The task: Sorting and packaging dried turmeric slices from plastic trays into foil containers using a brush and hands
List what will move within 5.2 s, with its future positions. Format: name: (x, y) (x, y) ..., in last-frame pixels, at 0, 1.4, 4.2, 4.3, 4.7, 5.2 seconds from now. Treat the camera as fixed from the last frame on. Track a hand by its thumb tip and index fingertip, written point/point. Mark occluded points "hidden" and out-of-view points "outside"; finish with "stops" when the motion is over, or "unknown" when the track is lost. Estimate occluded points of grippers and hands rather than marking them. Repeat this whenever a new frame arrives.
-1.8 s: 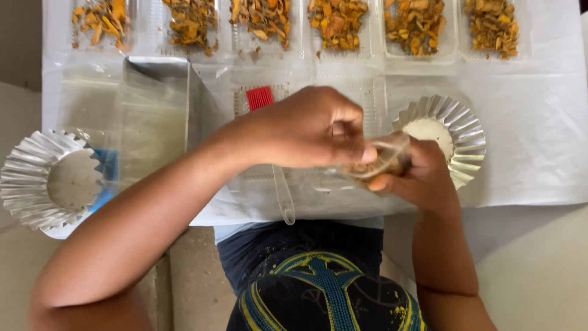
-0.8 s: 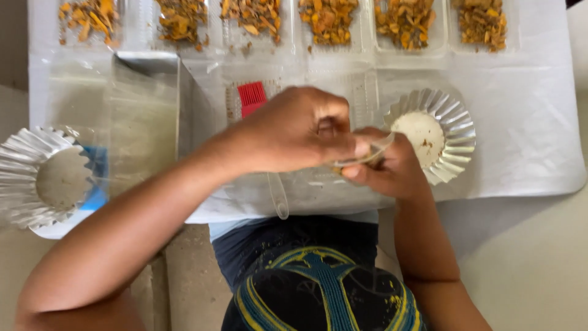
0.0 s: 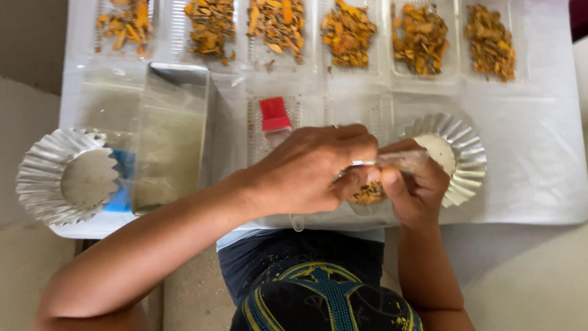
small clear bag of turmeric slices: (375, 179) (343, 253) hidden hidden (553, 45) (553, 45)
fluted foil cup: (441, 159) (441, 159) (441, 159) (441, 159) (441, 159) (468, 146)
empty clear clamshell tray: (318, 138) (318, 138) (318, 138) (318, 138) (318, 138) (314, 154)
left hand: (370, 174)/(362, 170) (332, 254)/(324, 255) (284, 187)/(277, 190) (294, 195)/(276, 187) (301, 223)/(285, 186) (280, 233)/(298, 196)
right hand: (389, 173)/(379, 161) (381, 251)/(369, 235) unknown

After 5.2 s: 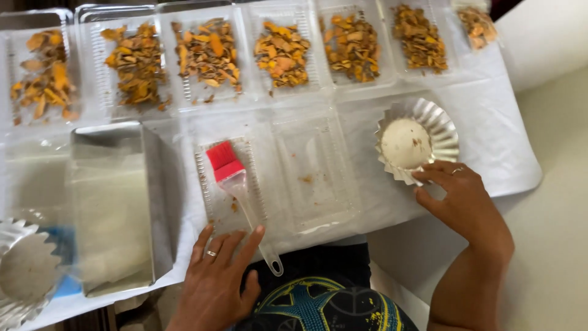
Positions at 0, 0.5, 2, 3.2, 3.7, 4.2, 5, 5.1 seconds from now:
red silicone brush with clear handle: (245, 204) (315, 216) (393, 166) stops
fluted foil cup: (417, 140) (500, 146) (454, 130) stops
empty clear clamshell tray: (271, 179) (340, 183) (408, 144) stops
clear clamshell tray of turmeric slices: (386, 44) (386, 44) (386, 44) (386, 44) (391, 49) (396, 46) (390, 27) (384, 30)
left hand: (251, 270)/(261, 229) (319, 248)/(332, 241) (239, 148)/(232, 149) (252, 16)/outside (243, 6)/outside (324, 5)/outside outside (269, 4)/outside
right hand: (419, 192)/(413, 176) (509, 194)/(502, 190) (509, 146)/(516, 132) (389, 29)/(400, 31) (371, 12)/outside (466, 19)/(481, 45) (474, 49)/(477, 59) (476, 44)/(477, 57)

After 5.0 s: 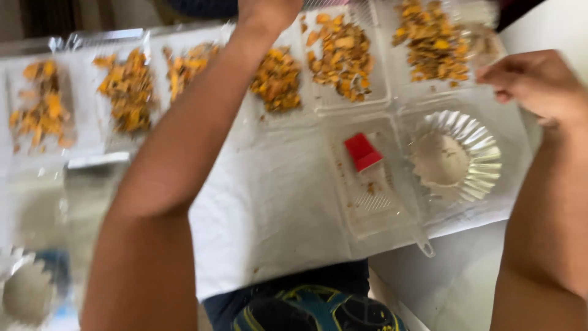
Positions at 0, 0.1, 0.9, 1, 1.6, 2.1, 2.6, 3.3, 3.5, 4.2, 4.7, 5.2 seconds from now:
red silicone brush with clear handle: (387, 193) (387, 193) (387, 193) (387, 193) (388, 171) (383, 104) (372, 78) (372, 78) (372, 78) (311, 173) (251, 266) (212, 276)
fluted foil cup: (454, 156) (454, 156) (454, 156) (454, 156) (464, 145) (458, 75) (462, 108) (340, 216) stops
empty clear clamshell tray: (401, 171) (401, 171) (401, 171) (401, 171) (410, 148) (397, 81) (381, 65) (305, 139) stops
clear clamshell tray of turmeric slices: (386, 50) (378, 55) (248, 213) stops
left hand: (272, 10)/(276, 8) (258, 29)/(260, 24) (172, 163)/(166, 154) (173, 167)/(160, 156) (360, 206)/(358, 216) (347, 134)/(349, 145) (326, 112)/(336, 123) (220, 313)/(222, 303) (219, 295)/(223, 292) (207, 282)/(199, 271) (255, 245)/(239, 232) (224, 252)/(221, 241)
right hand: (476, 72)/(479, 82) (477, 68)/(478, 81) (334, 247)/(353, 249) (361, 238)/(373, 240) (483, 169)/(486, 178) (487, 101)/(484, 103) (495, 133)/(494, 135) (460, 194)/(458, 198) (452, 163)/(456, 158) unknown

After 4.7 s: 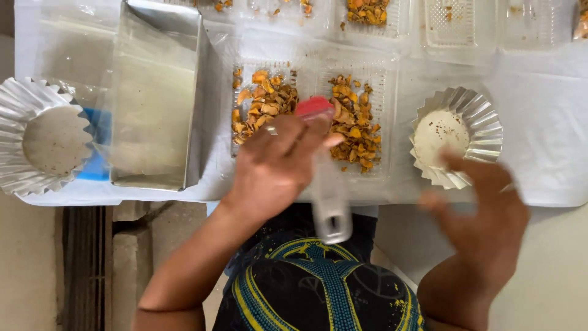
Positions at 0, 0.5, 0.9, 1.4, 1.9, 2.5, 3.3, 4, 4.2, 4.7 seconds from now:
red silicone brush with clear handle: (324, 165) (277, 167) (261, 175) (278, 191) (262, 168) (264, 182) (261, 182) (271, 182) (303, 180) (289, 194)
dried turmeric slice: hidden hidden hidden hidden hidden (350, 132) (438, 130) stops
dried turmeric slice: hidden hidden hidden hidden hidden hidden hidden (358, 108) (374, 112) (385, 127)
left hand: (339, 141)/(328, 121) (302, 141)/(298, 131) (288, 154)/(284, 136) (317, 159)/(322, 152) (287, 141)/(296, 129) (291, 159)/(300, 148) (290, 162)/(291, 147) (296, 165)/(301, 153) (322, 164)/(325, 159) (320, 174)/(326, 164)
right hand: (422, 191)/(444, 158) (400, 149)/(404, 135) (358, 128)/(354, 119) (378, 120)/(385, 97) (433, 137)/(436, 129) (352, 136)/(352, 129) (435, 134)/(434, 126) (361, 119)/(361, 112) (375, 126)/(380, 118) (381, 135)/(384, 127)

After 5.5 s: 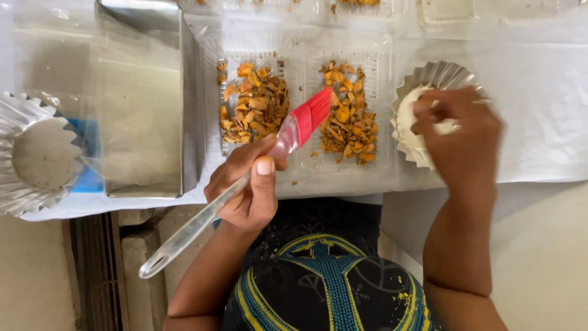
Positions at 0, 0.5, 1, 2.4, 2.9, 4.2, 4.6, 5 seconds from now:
red silicone brush with clear handle: (245, 179) (265, 181) (302, 189) (313, 182) (266, 174) (282, 196) (272, 183) (255, 191)
dried turmeric slice: (418, 109) (434, 103) stops
dried turmeric slice: hidden (343, 119) (381, 111) hidden hidden hidden hidden hidden
dried turmeric slice: hidden hidden hidden hidden hidden (374, 105) (441, 124) hidden
left hand: (268, 163)/(269, 141) (287, 162)/(294, 146) (318, 170)/(323, 156) (324, 163)/(332, 152) (286, 153)/(292, 137) (310, 177)/(315, 168) (291, 168)/(295, 154) (274, 170)/(276, 154)
right hand: (414, 111)/(417, 105) (346, 121)/(346, 118) (390, 115)/(397, 110) (384, 115)/(391, 108) (386, 127)/(398, 120) (376, 109)/(376, 100) (441, 125)/(445, 119) (333, 145)/(331, 120)

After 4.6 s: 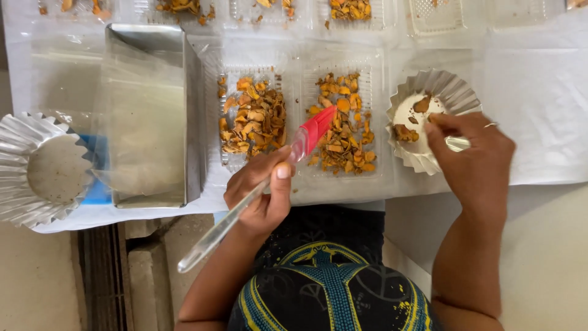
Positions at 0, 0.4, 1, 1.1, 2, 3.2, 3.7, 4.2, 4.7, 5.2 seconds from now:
red silicone brush with clear handle: (266, 182) (248, 190) (286, 188) (294, 182) (250, 171) (254, 175) (285, 172) (251, 172) (242, 179) (246, 178)
dried turmeric slice: hidden (341, 99) (361, 112) (356, 109) (459, 97) hidden hidden hidden hidden hidden
dried turmeric slice: hidden hidden hidden hidden (343, 98) (335, 104) (359, 100) (437, 106) hidden hidden
left hand: (284, 166)/(287, 153) (266, 169)/(267, 154) (304, 172)/(309, 159) (307, 168)/(312, 159) (272, 152)/(275, 134) (276, 153)/(283, 137) (303, 155)/(312, 145) (274, 154)/(283, 140) (261, 161)/(267, 143) (265, 155)/(275, 143)
right hand: (432, 119)/(436, 113) (326, 143)/(323, 119) (361, 122)/(362, 110) (365, 120)/(368, 108) (458, 107)/(463, 103) (342, 104)/(336, 98) (363, 107)/(362, 93) (437, 110)/(440, 99) (328, 129)/(334, 106) (333, 121)/(327, 105)

